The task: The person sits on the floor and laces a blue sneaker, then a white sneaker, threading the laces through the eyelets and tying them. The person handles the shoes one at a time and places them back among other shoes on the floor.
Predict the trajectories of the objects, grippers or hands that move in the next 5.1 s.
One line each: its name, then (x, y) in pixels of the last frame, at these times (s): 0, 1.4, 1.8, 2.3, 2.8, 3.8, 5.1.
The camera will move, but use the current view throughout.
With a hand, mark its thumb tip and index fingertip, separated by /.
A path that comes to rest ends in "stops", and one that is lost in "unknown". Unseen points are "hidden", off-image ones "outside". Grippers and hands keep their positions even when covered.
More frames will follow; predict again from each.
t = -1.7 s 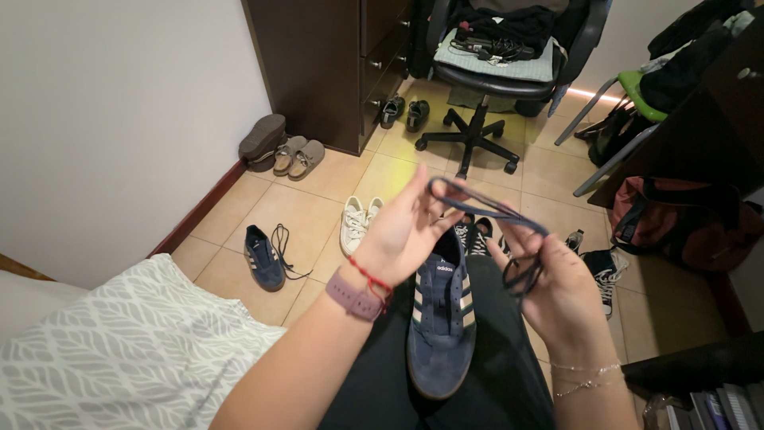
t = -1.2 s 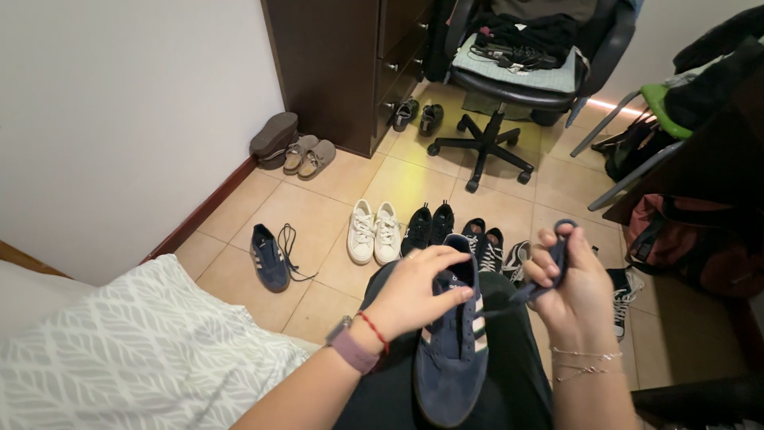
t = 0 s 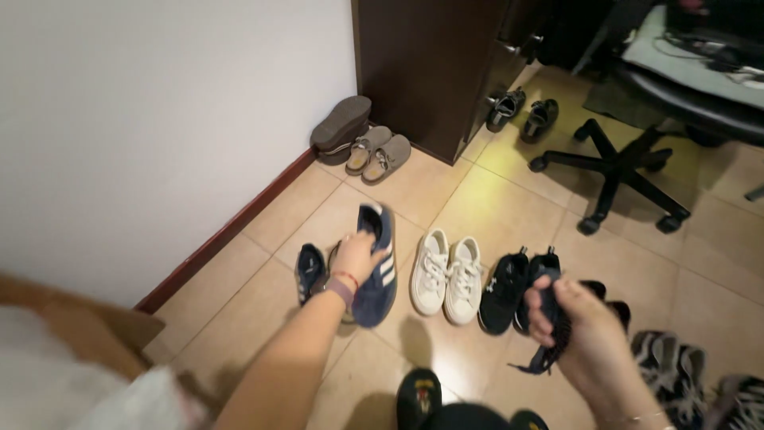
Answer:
navy sneaker with white stripes: (375, 268) (313, 240) stops
navy shoelace: (550, 322) (457, 255) (338, 228) stops
white sneaker: (430, 272) (430, 272) (482, 265) (478, 291) (459, 311) (422, 241) (440, 272)
white shoelace: (432, 268) (432, 268) (489, 263) (482, 294) (468, 320) (423, 248) (445, 286)
left hand: (386, 252)/(374, 244) (401, 356)/(410, 344) (385, 356)/(391, 349) (383, 333)/(386, 328) (387, 290)/(392, 278) (419, 227)/(421, 219) (418, 273)/(420, 273)
right hand: (561, 280)/(544, 286) (445, 294)/(461, 275) (491, 264)/(507, 241) (493, 288)/(493, 277) (480, 310)/(479, 299) (434, 236)/(430, 226) (496, 276)/(482, 279)

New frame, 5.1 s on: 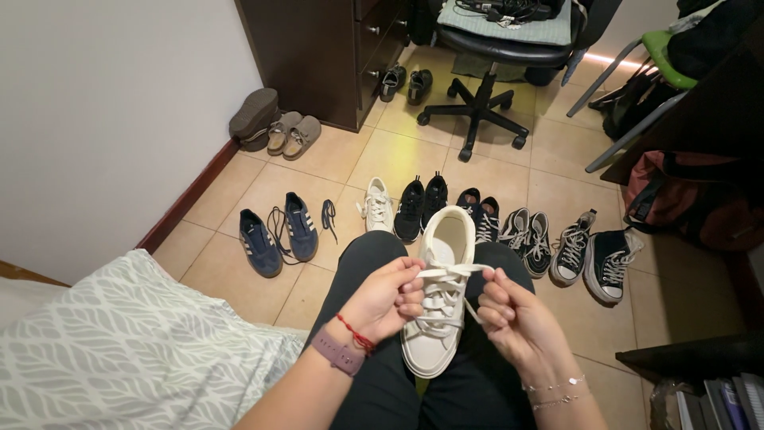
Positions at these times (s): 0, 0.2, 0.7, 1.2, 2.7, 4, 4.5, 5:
white shoelace: (446, 282) (448, 284) (445, 284) (464, 303) (437, 285) (429, 291) (434, 286) (440, 278)
left hand: (417, 267)/(420, 267) (421, 276)/(422, 274) (461, 326)/(472, 319) (446, 300)/(446, 284) (273, 242)/(262, 236) (426, 258)/(414, 270) stops
right hand: (501, 269)/(485, 272) (491, 285)/(481, 259) (467, 344)/(432, 323) (504, 342)/(497, 358) (625, 280)/(622, 283) (434, 267)/(440, 266) (449, 261)/(447, 237) (471, 251)/(476, 252)

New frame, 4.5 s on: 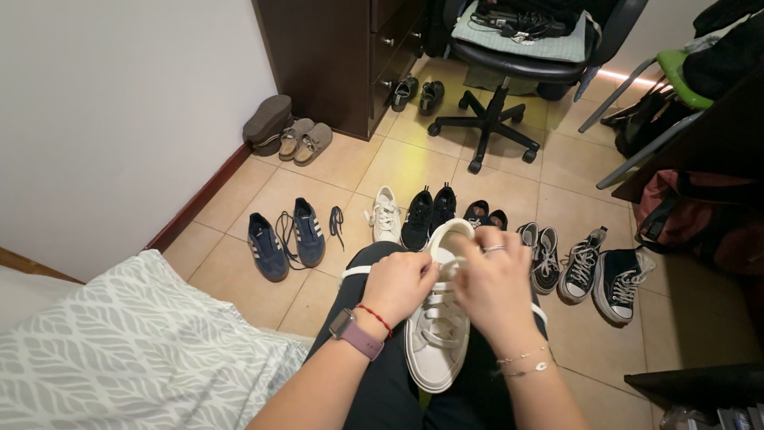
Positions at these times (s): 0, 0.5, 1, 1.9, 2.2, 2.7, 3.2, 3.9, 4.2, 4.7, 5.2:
white sneaker: (439, 308) (442, 308) (437, 313) (424, 301) (430, 297) (435, 287) (446, 283) (447, 285) (439, 289) (441, 296) (449, 295)
white shoelace: (442, 294) (448, 285) (458, 273) (477, 275) (473, 280) (483, 280) (471, 281) (465, 275) (458, 279) (457, 281) (467, 284)
left hand: (438, 265)/(427, 273) (436, 263)/(425, 274) (432, 265)/(422, 275) (441, 262)/(428, 278) (441, 262)/(428, 277) (437, 260)/(424, 267) (458, 289)/(447, 284) (457, 278)/(450, 277) (455, 277)/(448, 275) (452, 272)/(446, 271) (450, 269)/(443, 270)
right hand: (459, 270)/(458, 245) (482, 260)/(488, 261) (530, 237)/(527, 251) (601, 251)/(592, 265) (553, 275)/(548, 292) (647, 261)/(635, 277) (487, 296)/(496, 282) (462, 293)/(466, 282) (463, 293)/(466, 295) (453, 293)/(467, 279) (465, 340)/(473, 339)

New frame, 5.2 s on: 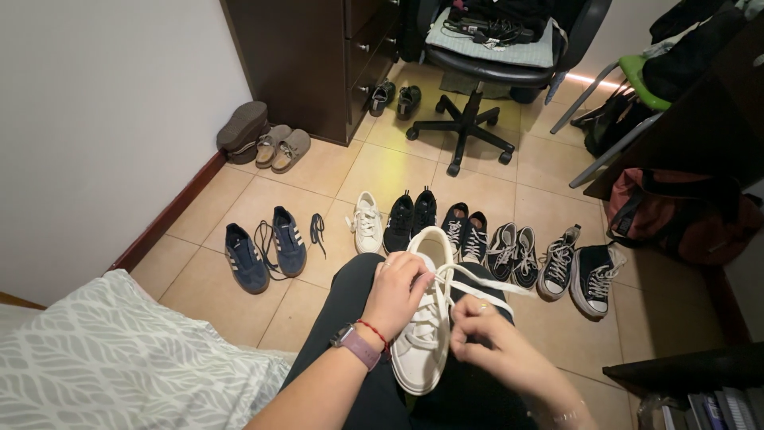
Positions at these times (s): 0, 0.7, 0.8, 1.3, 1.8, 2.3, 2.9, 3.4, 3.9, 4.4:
white shoelace: (448, 293) (452, 301) (461, 305) (456, 306) (432, 304) (436, 296) (428, 297) (408, 290) (428, 309) (387, 295)
left hand: (431, 277)/(424, 277) (432, 279)/(425, 278) (431, 278)/(426, 278) (444, 290)/(434, 282) (429, 282)/(420, 282) (438, 291)/(438, 262) (410, 276)/(401, 275) (363, 280)/(352, 257) (446, 289)/(434, 288) (322, 253)/(314, 256)
right hand: (448, 348)/(455, 346) (500, 381)/(502, 370) (595, 387)/(581, 392) (484, 311)/(496, 313) (448, 298)/(459, 307) stops

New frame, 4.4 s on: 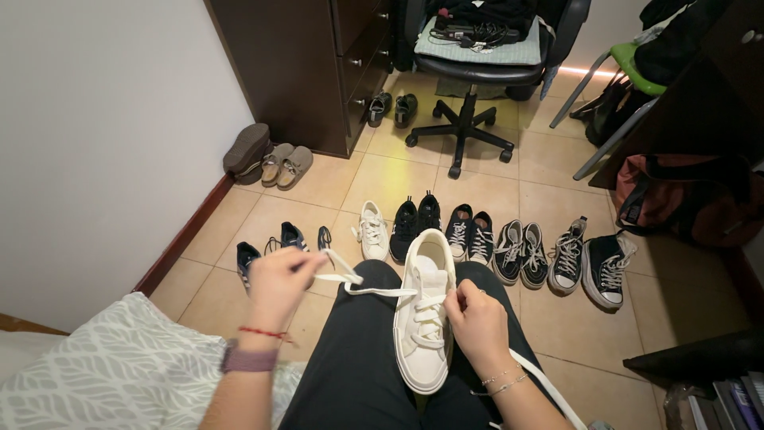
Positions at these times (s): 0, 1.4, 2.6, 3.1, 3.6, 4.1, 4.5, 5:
white shoelace: (388, 293) (426, 306) (427, 303) (422, 300) (415, 298) (431, 313) (398, 292) (385, 300)
left hand: (322, 257)/(316, 260) (432, 306)/(429, 293) (427, 305)/(427, 287) (408, 289)/(407, 284) (388, 296)/(384, 271) (426, 294)/(425, 293) (307, 285)/(304, 284) (288, 287)/(281, 278)
right hand: (450, 291)/(459, 302) (437, 313)/(443, 307) (442, 298)/(454, 307) (448, 300)/(458, 309) stops

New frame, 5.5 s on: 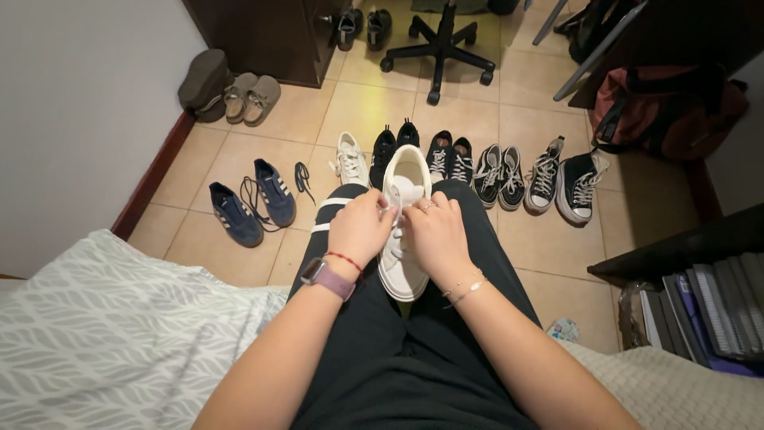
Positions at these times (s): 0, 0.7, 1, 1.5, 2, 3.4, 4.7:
white shoelace: (398, 233) (403, 243) (409, 241) (395, 242) (421, 225) (435, 231) (408, 249)
left hand: (395, 210)/(383, 207) (396, 205)/(381, 211) (390, 205)/(379, 210) (394, 209)/(385, 210) (388, 208)/(378, 210) (388, 208)/(379, 217) (417, 236)/(411, 230)
right hand: (403, 221)/(404, 214) (414, 229)/(412, 227) (437, 250)/(434, 248) (397, 229)/(402, 226) (480, 202)/(478, 207) (536, 226)/(535, 239) (421, 223)/(435, 223)

